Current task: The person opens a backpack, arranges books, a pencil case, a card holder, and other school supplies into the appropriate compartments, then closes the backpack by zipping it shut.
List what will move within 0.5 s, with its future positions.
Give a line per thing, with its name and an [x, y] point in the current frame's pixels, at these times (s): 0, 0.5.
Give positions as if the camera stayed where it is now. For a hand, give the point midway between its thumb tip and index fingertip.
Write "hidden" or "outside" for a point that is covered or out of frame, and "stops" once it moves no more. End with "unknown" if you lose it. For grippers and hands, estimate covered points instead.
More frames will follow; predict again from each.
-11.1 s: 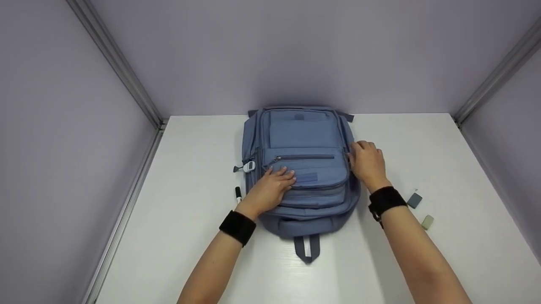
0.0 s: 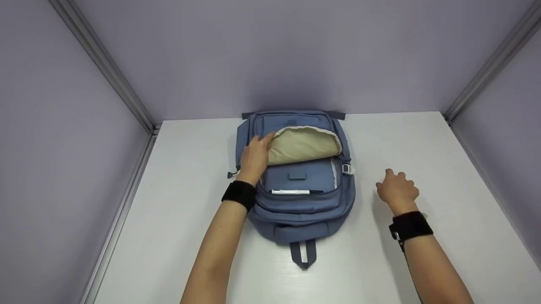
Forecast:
right hand: [381, 177] [411, 205]

